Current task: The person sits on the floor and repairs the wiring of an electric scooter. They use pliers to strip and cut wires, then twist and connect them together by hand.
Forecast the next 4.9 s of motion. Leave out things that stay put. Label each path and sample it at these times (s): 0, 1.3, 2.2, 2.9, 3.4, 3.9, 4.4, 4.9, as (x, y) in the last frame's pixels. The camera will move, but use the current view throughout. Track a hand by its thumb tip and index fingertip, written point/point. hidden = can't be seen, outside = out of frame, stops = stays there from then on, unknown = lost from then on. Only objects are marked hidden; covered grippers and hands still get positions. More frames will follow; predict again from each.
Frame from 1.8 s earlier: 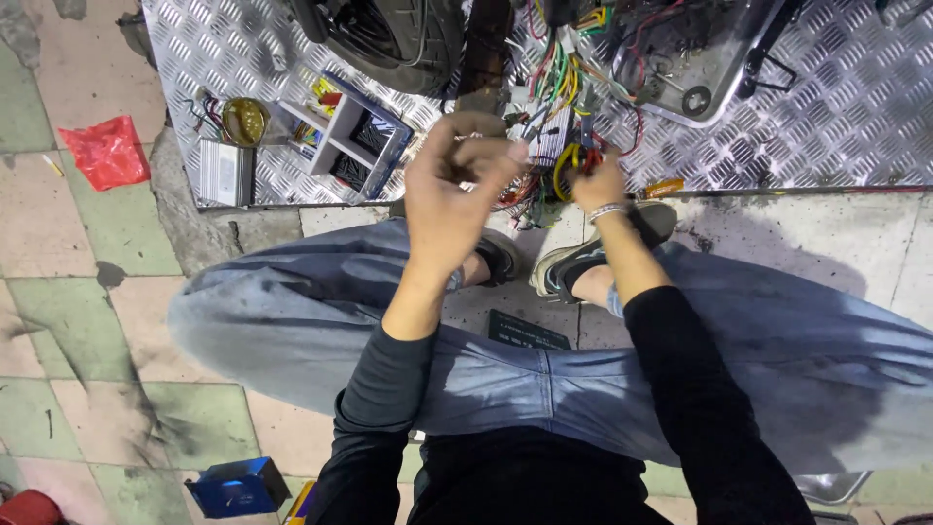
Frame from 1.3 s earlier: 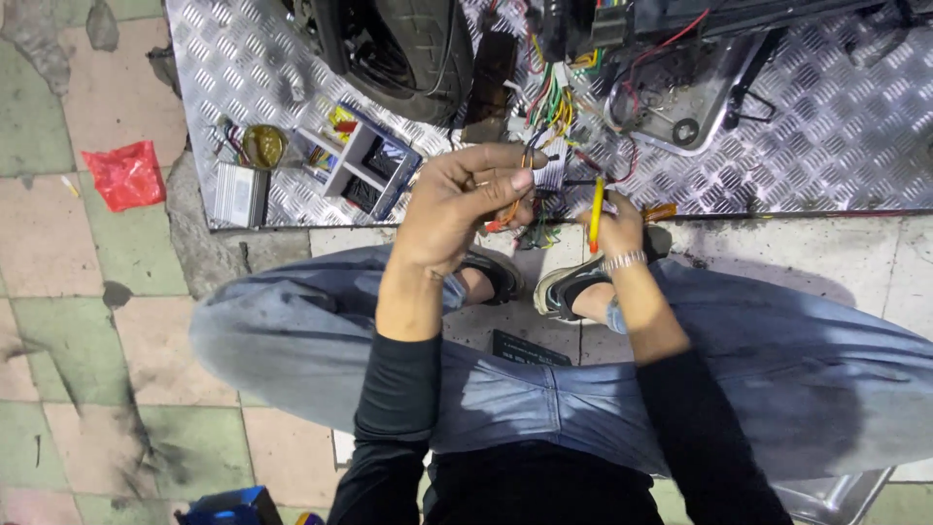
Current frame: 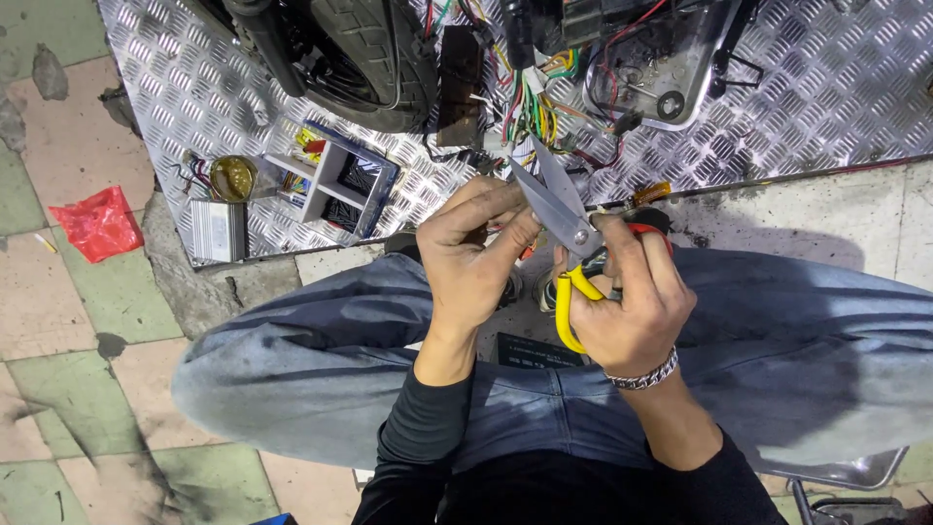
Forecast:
scissors with yellow and red handles: (579, 241) (617, 194) (627, 186) (615, 185) (609, 186) (611, 178) (600, 196) (595, 194)
bundle of multicolored wires: (531, 128) (547, 132) (529, 139) (528, 138) (528, 137) (519, 139) (495, 142) (497, 143)
left hand: (546, 213)/(532, 194) (543, 214)/(540, 191) (525, 197)/(521, 186) (526, 198)/(522, 184) (523, 199)/(528, 183) (515, 201)/(518, 185) (474, 180)/(468, 174) (508, 216)/(516, 196)
right hand: (575, 245)/(593, 215) (550, 213)/(587, 187) (562, 211)/(591, 181) (554, 216)/(580, 183) (546, 219)/(569, 187) (552, 212)/(574, 181) (533, 222)/(560, 194) (525, 223)/(559, 190)

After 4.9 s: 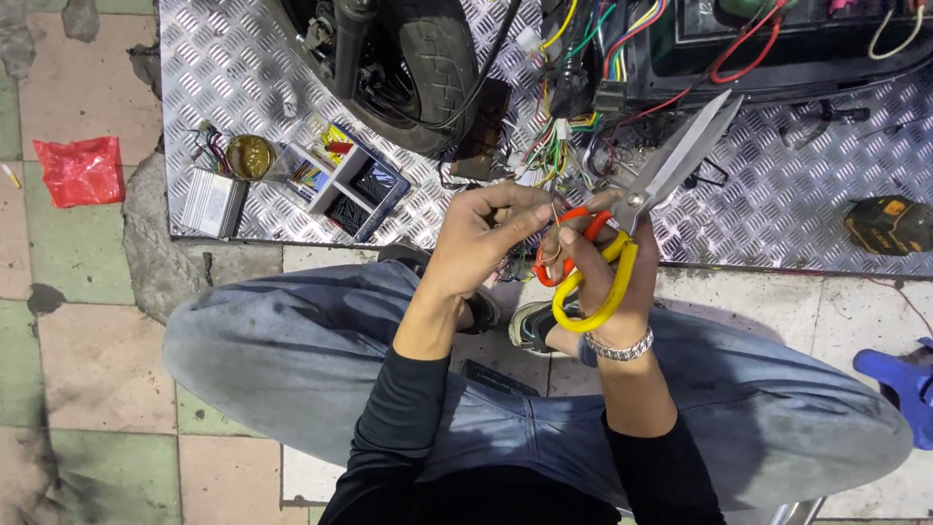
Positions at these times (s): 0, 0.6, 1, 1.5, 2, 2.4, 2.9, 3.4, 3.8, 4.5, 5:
scissors with yellow and red handles: (627, 214) (624, 219) (642, 236) (631, 251) (614, 232) (614, 222) (608, 221) (614, 253) stops
bundle of multicolored wires: (554, 157) (551, 163) (566, 172) (564, 172) (571, 168) (569, 159) (570, 156) (591, 144) (589, 141) (580, 139) (580, 140)
left hand: (556, 217)/(563, 204) (545, 205)/(547, 196) (424, 134)/(423, 130) (562, 228)/(554, 222) (561, 212)/(561, 218) (564, 212)/(554, 220) (573, 216)/(555, 216) (594, 206)/(588, 190) stops
right hand: (563, 229)/(594, 208) (563, 227)/(590, 209) (585, 244)/(611, 227) (563, 250)/(601, 236) (551, 235)/(599, 216) (557, 227)/(601, 215) (557, 226)/(598, 208) (577, 262)/(627, 228) (608, 258)/(633, 232) (615, 274)/(633, 230) (616, 279)/(634, 232)

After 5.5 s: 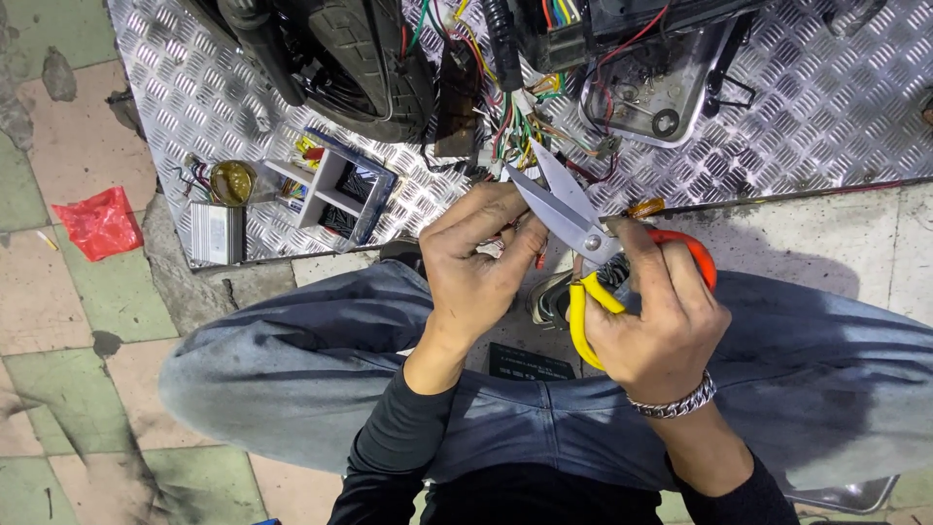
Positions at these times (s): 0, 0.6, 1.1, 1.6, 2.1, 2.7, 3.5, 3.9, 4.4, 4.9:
scissors with yellow and red handles: (595, 245) (595, 243) (638, 217) (608, 192) (618, 181) (604, 181) (595, 179) (591, 181) (555, 224) (579, 187)
bundle of multicolored wires: (515, 136) (514, 137) (521, 132) (517, 145) (497, 152) (490, 154) (486, 159) (488, 158) (488, 159) (500, 151)
left hand: (549, 214)/(541, 199) (553, 212)/(543, 198) (548, 211)/(533, 182) (515, 204)/(526, 191) (500, 197)/(509, 189) (473, 182)/(480, 171) (481, 207)/(487, 197) (483, 204)/(490, 193) (492, 214)/(488, 221) (514, 196)/(502, 191)
right hand: (599, 278)/(612, 221) (607, 272)/(610, 225) (573, 234)/(624, 199) (541, 214)/(579, 184) (552, 203)/(576, 181) (541, 215)/(565, 193) (516, 195)/(561, 172) (509, 202)/(559, 174) (576, 207)/(546, 195) (534, 184)/(566, 159)

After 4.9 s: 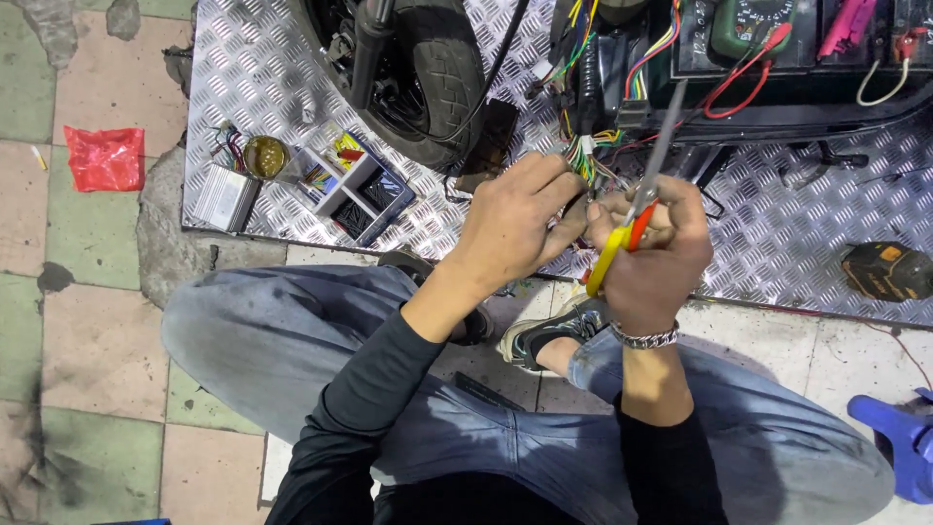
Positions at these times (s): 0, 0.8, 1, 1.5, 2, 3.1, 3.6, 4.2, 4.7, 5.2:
scissors with yellow and red handles: (637, 209) (643, 223) (641, 213) (651, 212) (659, 228) (644, 221) (637, 228) (615, 231) (618, 230) (672, 224)
bundle of multicolored wires: (583, 166) (582, 178) (577, 174) (567, 190) (594, 174) (584, 172) (587, 173) (584, 174) (581, 178) (596, 181)
left hand: (587, 202)/(578, 197) (576, 217)/(578, 215) (578, 211)/(578, 207) (541, 161)/(534, 157) (597, 220)/(616, 200) (580, 201)/(599, 193) (586, 213)/(595, 203) (579, 211)/(580, 205) (582, 207)/(565, 199) (496, 158)/(496, 148)
right hand: (598, 200)/(634, 184) (593, 217)/(630, 206) (588, 218)/(622, 204) (615, 224)/(637, 197) (609, 223)/(647, 208) (593, 217)/(628, 203) (595, 214)/(638, 201) (571, 221)/(633, 208) (568, 224)/(630, 213) (610, 218)/(660, 216)

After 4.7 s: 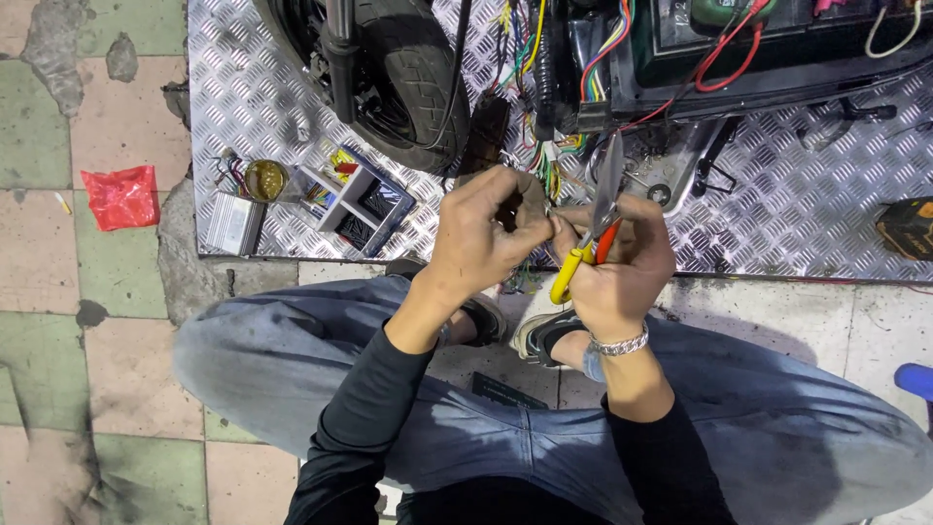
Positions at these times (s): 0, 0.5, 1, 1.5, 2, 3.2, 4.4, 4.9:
scissors with yellow and red handles: (596, 226) (651, 215) (616, 230) (588, 241) (582, 256) (626, 238) (608, 266) (602, 265)
bundle of multicolored wires: (550, 176) (567, 177) (572, 173) (539, 192) (538, 199) (558, 196) (571, 172) (572, 173)
left hand: (551, 207)/(533, 200) (459, 165)/(455, 157) (569, 191)/(557, 202) (549, 231)/(539, 212) (546, 249)/(529, 236) (560, 223)/(570, 204) (583, 220)/(577, 196) (585, 222)/(581, 198)
right hand: (545, 224)/(605, 207) (586, 214)/(636, 208) (577, 219)/(625, 207) (549, 234)/(596, 219) (539, 244)/(589, 228) (569, 234)/(610, 224) (574, 280)/(619, 254) (586, 278)/(616, 250)

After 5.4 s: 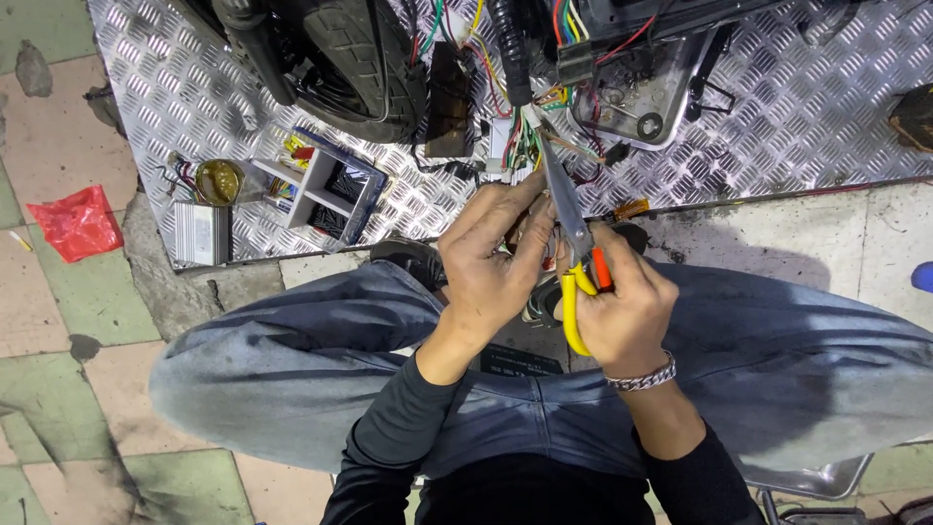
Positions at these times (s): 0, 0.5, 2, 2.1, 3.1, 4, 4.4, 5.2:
scissors with yellow and red handles: (579, 242) (618, 180) (592, 179) (589, 179) (543, 193) (599, 169) (586, 172) (591, 180)
bundle of multicolored wires: (526, 149) (520, 153) (516, 157) (513, 157) (492, 165) (497, 164) (488, 165) (490, 176)
left hand: (551, 202)/(543, 174) (545, 210)/(530, 183) (529, 197)/(508, 219) (529, 196)/(508, 216) (508, 205)/(485, 220) (509, 212)/(509, 195) (502, 210)/(488, 224) (436, 209)/(434, 245)
right hand: (565, 251)/(588, 228) (535, 194)/(592, 171) (539, 201)/(572, 168) (539, 202)/(571, 167) (517, 203)/(535, 169) (533, 204)/(564, 166) (522, 212)/(552, 177) (523, 208)/(558, 177)

